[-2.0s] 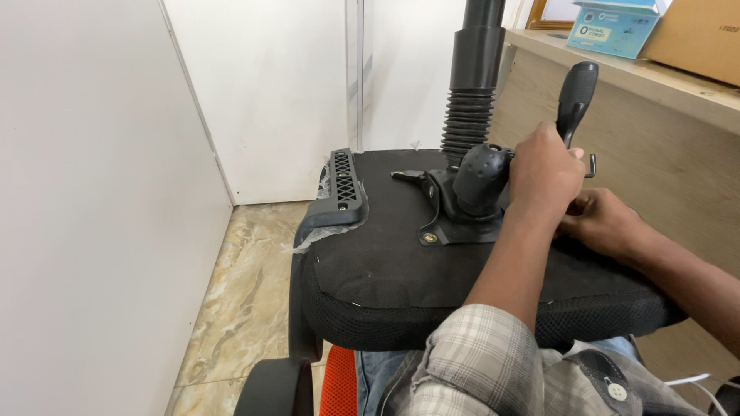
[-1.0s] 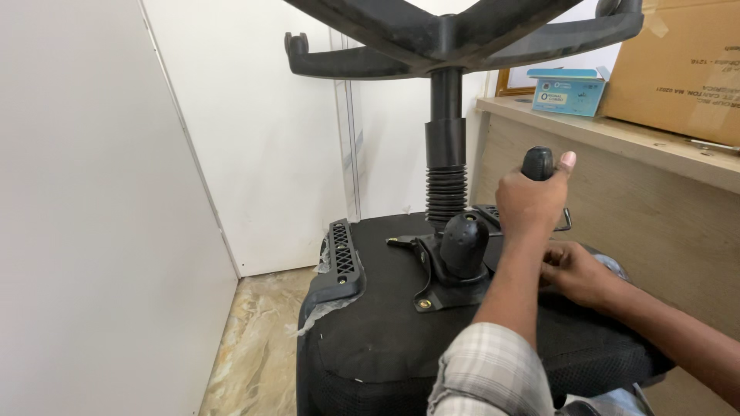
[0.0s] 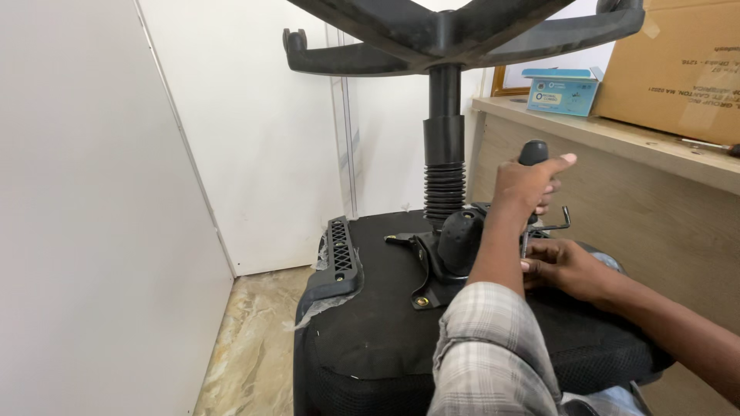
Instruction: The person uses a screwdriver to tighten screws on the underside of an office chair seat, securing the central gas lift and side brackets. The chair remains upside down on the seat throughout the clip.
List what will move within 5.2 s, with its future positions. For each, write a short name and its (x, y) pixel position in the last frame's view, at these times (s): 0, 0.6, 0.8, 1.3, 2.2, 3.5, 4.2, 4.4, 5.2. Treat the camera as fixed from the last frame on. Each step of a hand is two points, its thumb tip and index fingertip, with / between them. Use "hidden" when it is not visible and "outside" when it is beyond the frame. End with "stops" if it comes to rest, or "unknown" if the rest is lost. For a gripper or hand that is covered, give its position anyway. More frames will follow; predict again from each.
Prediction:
black-handled screwdriver: (530, 199) (530, 192) (529, 189) (529, 184) (504, 181) (352, 199) (348, 194) stops
left hand: (570, 158)/(555, 169) (565, 162)/(549, 177) (557, 174)/(545, 201) (546, 176)/(538, 185) (339, 255)/(342, 247) (346, 264)/(332, 261) (354, 280)/(335, 259) (354, 280)/(337, 259) (338, 265)/(335, 266)
right hand: (523, 265)/(516, 265) (521, 261)/(512, 261) (524, 262)/(516, 262) (563, 185)/(558, 138) (523, 158)/(556, 113) (353, 174)/(353, 129) (349, 154)/(343, 125) (352, 154)/(341, 128) (343, 152)/(337, 129)

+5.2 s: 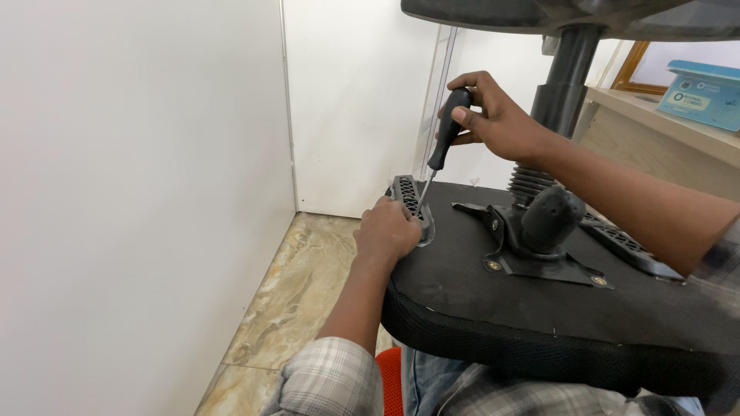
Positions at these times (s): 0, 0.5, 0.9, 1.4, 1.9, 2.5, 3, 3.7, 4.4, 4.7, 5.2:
left hand: (413, 221)/(407, 223) (419, 214)/(409, 219) (423, 211)/(410, 203) (440, 153)/(444, 153) (412, 216)/(411, 214) (411, 218)/(411, 218) (415, 218)/(411, 218) (418, 218)/(413, 218) (417, 216)/(412, 216) stops
right hand: (455, 109)/(453, 86) (446, 107)/(445, 82) (436, 112)/(451, 87) (437, 114)/(461, 101) (428, 113)/(448, 95) (433, 115)/(457, 96) (429, 116)/(448, 92) (431, 124)/(451, 97) (428, 123)/(455, 96) (415, 126)/(434, 92) (430, 120)/(455, 93)

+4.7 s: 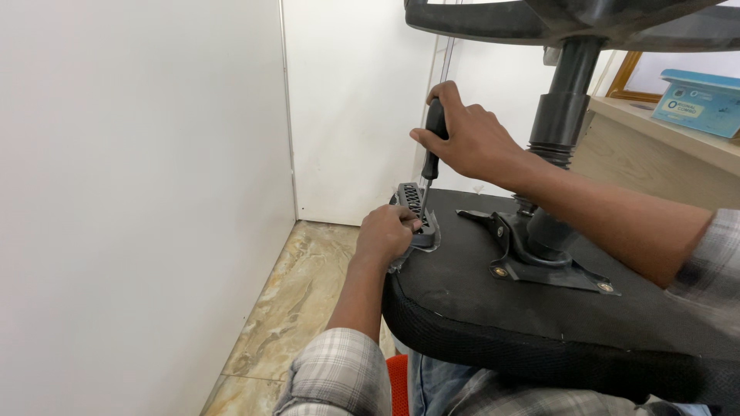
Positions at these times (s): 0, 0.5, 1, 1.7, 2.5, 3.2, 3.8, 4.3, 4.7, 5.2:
black-handled screwdriver: (431, 163) (442, 160) (439, 162) (447, 162) (426, 161) (434, 164) (438, 165) (430, 157) (435, 155) (427, 155)
left hand: (419, 221)/(414, 221) (418, 220)/(413, 221) (416, 223)/(412, 225) (416, 225)/(415, 224) (418, 228)/(415, 225) (418, 228)/(416, 228) (420, 232)/(412, 228) (431, 164)/(424, 163) (446, 168)/(435, 171) (431, 160)/(435, 163)
right hand: (418, 135)/(436, 101) (432, 129)/(456, 102) (434, 134)/(455, 108) (438, 132)/(458, 105) (415, 128)/(428, 117) (420, 139)/(438, 112) (425, 139)/(438, 117) (416, 135)/(420, 111) (428, 125)/(436, 127) (425, 124)/(423, 105)

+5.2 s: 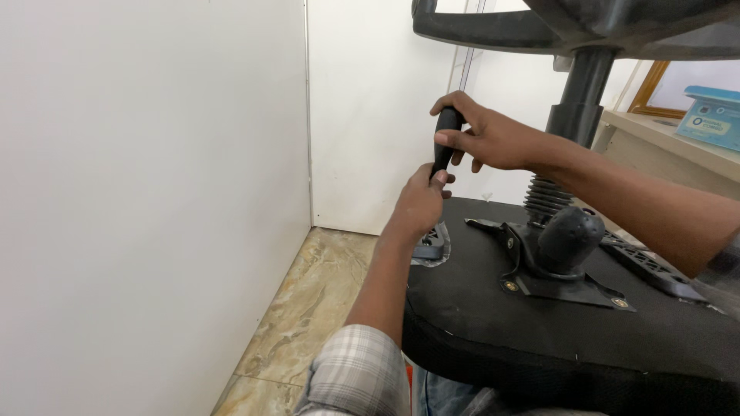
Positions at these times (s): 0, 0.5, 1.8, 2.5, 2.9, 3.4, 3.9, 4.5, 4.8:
black-handled screwdriver: (441, 163) (439, 168) (454, 171) (450, 171) (454, 170) (460, 166) (464, 167) (461, 171) (451, 175)
left hand: (444, 168)/(448, 171) (447, 193)/(445, 199) (457, 217)/(445, 217) (458, 181)/(460, 177) (457, 191)/(455, 183) (465, 185)/(462, 176) (465, 187)/(462, 181) (473, 180)/(454, 180) (464, 175)/(464, 175)
right hand: (439, 133)/(438, 114) (439, 121)/(435, 100) (444, 138)/(464, 118) (443, 143)/(452, 128) (444, 139)/(455, 125) (450, 136)/(472, 123) (453, 140)/(470, 127) (451, 142)/(470, 134) (446, 151)/(441, 133)

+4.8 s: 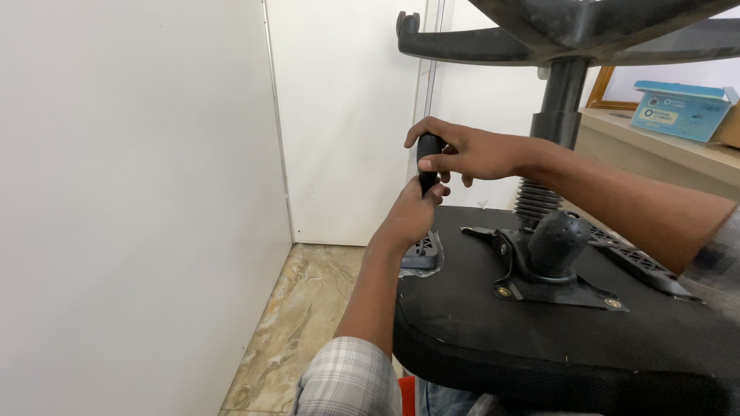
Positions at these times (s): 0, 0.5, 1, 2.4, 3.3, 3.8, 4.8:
left hand: (440, 184)/(439, 184) (440, 190)/(438, 193) (442, 196)/(440, 195) (424, 231)/(428, 230) (423, 235)/(424, 229) (431, 178)/(435, 175) (435, 172)/(432, 172)
right hand: (419, 163)/(413, 144) (415, 151)/(423, 120) (424, 155)/(438, 147) (419, 144)/(431, 125) (409, 154)/(431, 128) (409, 151)/(416, 131) (414, 141)/(424, 108)

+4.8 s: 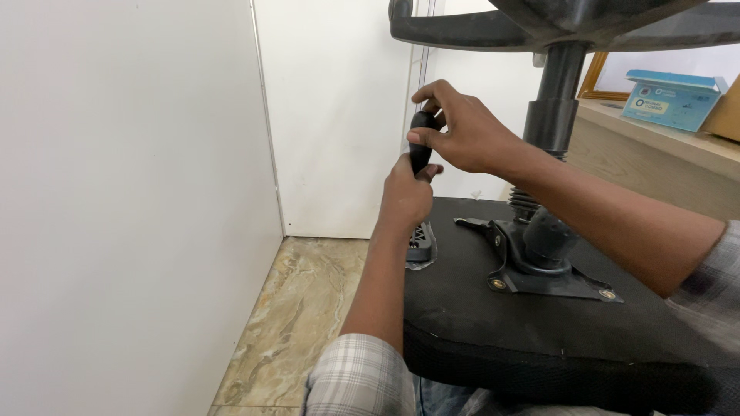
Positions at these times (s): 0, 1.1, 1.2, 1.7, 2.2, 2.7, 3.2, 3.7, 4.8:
black-handled screwdriver: (419, 166) (418, 165) (417, 171) (407, 165) (401, 164) (405, 168) (412, 171) (413, 176) (405, 169)
left hand: (430, 167)/(428, 166) (435, 172)/(418, 166) (435, 171)/(427, 166) (429, 164)/(417, 157) (412, 166)/(402, 157) (415, 172)/(410, 163) (404, 186)/(410, 170) (419, 183)/(414, 177) (415, 166)/(406, 153)
right hand: (409, 135)/(420, 101) (414, 137)/(417, 129) (410, 136)/(413, 118) (398, 134)/(403, 116) (396, 129)/(391, 114) (400, 132)/(395, 113) (411, 137)/(409, 119) (413, 150)/(417, 126) (400, 140)/(403, 127)

